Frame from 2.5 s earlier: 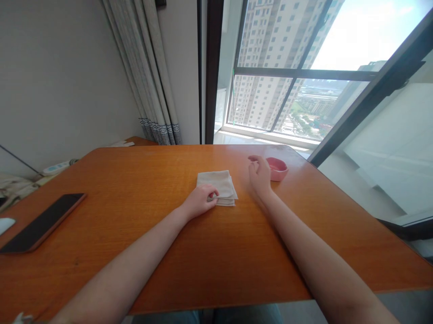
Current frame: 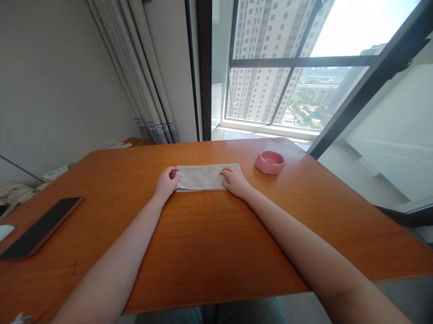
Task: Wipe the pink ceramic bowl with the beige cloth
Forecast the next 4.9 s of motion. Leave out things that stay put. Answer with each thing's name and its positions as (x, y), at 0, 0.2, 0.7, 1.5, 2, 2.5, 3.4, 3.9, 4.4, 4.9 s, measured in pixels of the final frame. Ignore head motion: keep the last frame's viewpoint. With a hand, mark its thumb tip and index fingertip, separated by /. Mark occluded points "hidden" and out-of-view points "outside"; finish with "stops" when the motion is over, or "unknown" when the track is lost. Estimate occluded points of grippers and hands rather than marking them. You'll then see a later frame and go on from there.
beige cloth: (206, 177) (207, 178) (210, 178) (206, 178) (205, 176) (195, 182) (199, 183) (213, 195) (284, 193) (295, 193)
left hand: (179, 175)/(179, 172) (177, 175)/(179, 173) (205, 190)/(211, 182) (182, 176)/(176, 175) (176, 176)/(173, 173) (183, 173)/(181, 168) (187, 175)/(194, 173) (190, 172)/(192, 180) (198, 187)/(204, 182) (200, 190)/(207, 191)
right hand: (224, 180)/(219, 174) (224, 180)/(219, 174) (218, 182)/(220, 178) (218, 179)/(228, 168) (221, 174)/(227, 167) (209, 188)/(210, 178) (218, 175)/(215, 168) (219, 194)/(229, 199) (285, 192)/(290, 187) (199, 191)/(189, 182)

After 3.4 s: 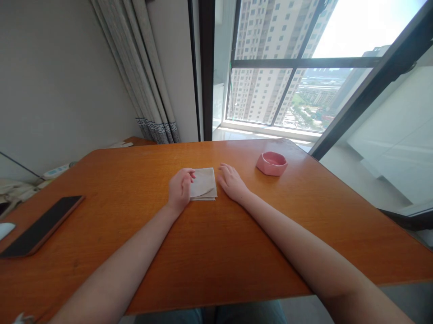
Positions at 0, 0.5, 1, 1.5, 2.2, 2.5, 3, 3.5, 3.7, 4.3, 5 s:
beige cloth: (202, 184) (215, 195) (287, 194) (301, 195) stops
pink ceramic bowl: (272, 163) (272, 163) (272, 163) (272, 163) (272, 163) (272, 163) (272, 163) (272, 163) (270, 163) (242, 164) (205, 171)
left hand: (189, 174)/(195, 173) (191, 172)/(193, 180) (199, 187)/(205, 182) (201, 190)/(208, 191) (202, 190)/(205, 194) (202, 190)/(205, 194) (196, 190)/(197, 195) (194, 190)/(195, 193) (194, 190)/(195, 193) (204, 188)/(209, 180) (205, 186)/(202, 187)
right hand: (219, 176)/(217, 168) (220, 194)/(230, 200) (287, 193)/(291, 189) (200, 191)/(190, 182) (202, 191)/(196, 187) (202, 191)/(196, 187) (227, 174)/(221, 165) unknown

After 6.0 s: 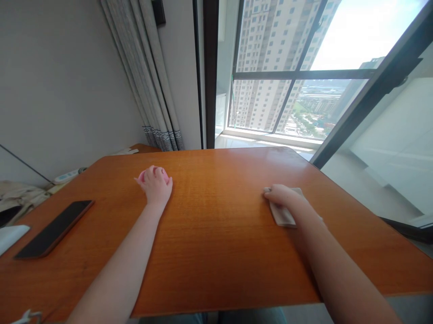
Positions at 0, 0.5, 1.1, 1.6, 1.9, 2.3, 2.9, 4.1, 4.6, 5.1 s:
beige cloth: (263, 204) (227, 207) (134, 214) (139, 216) stops
left hand: (171, 177)/(166, 172) (237, 226)/(241, 210) (151, 214)/(151, 211) (221, 190)/(221, 192) (220, 188)/(218, 190) (220, 189)/(219, 191) (221, 188)/(220, 191) (221, 189)/(220, 191) (174, 175)/(171, 168) (173, 180)/(167, 181)

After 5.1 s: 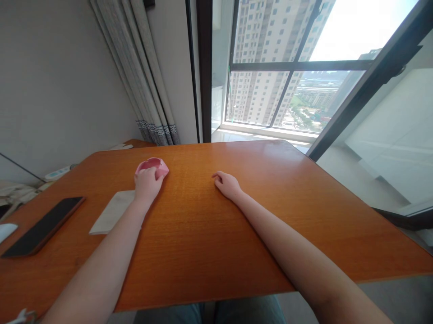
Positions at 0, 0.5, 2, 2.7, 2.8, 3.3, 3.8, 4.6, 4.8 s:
beige cloth: (116, 212) (116, 212) hidden (221, 164) (237, 151) (213, 176) (207, 179) (207, 180) (212, 179)
pink ceramic bowl: (152, 169) (206, 172) (206, 174) (206, 174) (206, 174) (206, 172) (200, 169) stops
left hand: (166, 174)/(160, 175) (216, 182)/(212, 181) unknown
right hand: (218, 179)/(213, 177) (217, 170)/(218, 162) (217, 172)/(215, 166) (232, 158)/(231, 153) (245, 153)/(245, 144) (211, 187)/(209, 180) (205, 186)/(203, 185) (209, 189)/(204, 187) (214, 184)/(210, 184)

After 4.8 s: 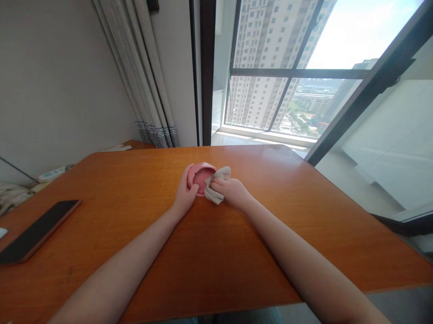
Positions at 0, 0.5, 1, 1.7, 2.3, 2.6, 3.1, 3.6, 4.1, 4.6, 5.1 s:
beige cloth: (216, 185) (210, 188) (215, 184) (216, 183) (212, 190) (212, 186) (208, 191) (212, 188) (214, 190) stops
right hand: (216, 189)/(212, 189) (208, 194)/(205, 193) (212, 189)/(208, 187) (214, 186)/(210, 180) (210, 192)/(205, 186) (212, 189)/(208, 186) (211, 192)/(206, 189) (211, 192)/(208, 191) (215, 192)/(210, 190) (206, 196)/(204, 195) (214, 194)/(211, 193)

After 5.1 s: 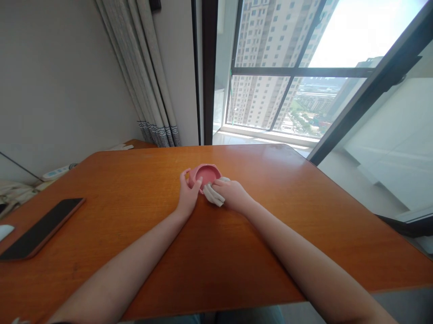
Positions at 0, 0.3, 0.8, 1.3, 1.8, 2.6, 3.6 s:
beige cloth: (215, 192) (207, 194) (215, 191) (212, 192) (212, 193) (210, 193) (213, 190)
right hand: (216, 193)/(213, 192) (209, 197)/(203, 191) (216, 193)/(213, 194) (212, 192)/(208, 191) (214, 193)/(211, 190) (210, 196)/(208, 191) (205, 192)/(204, 194)

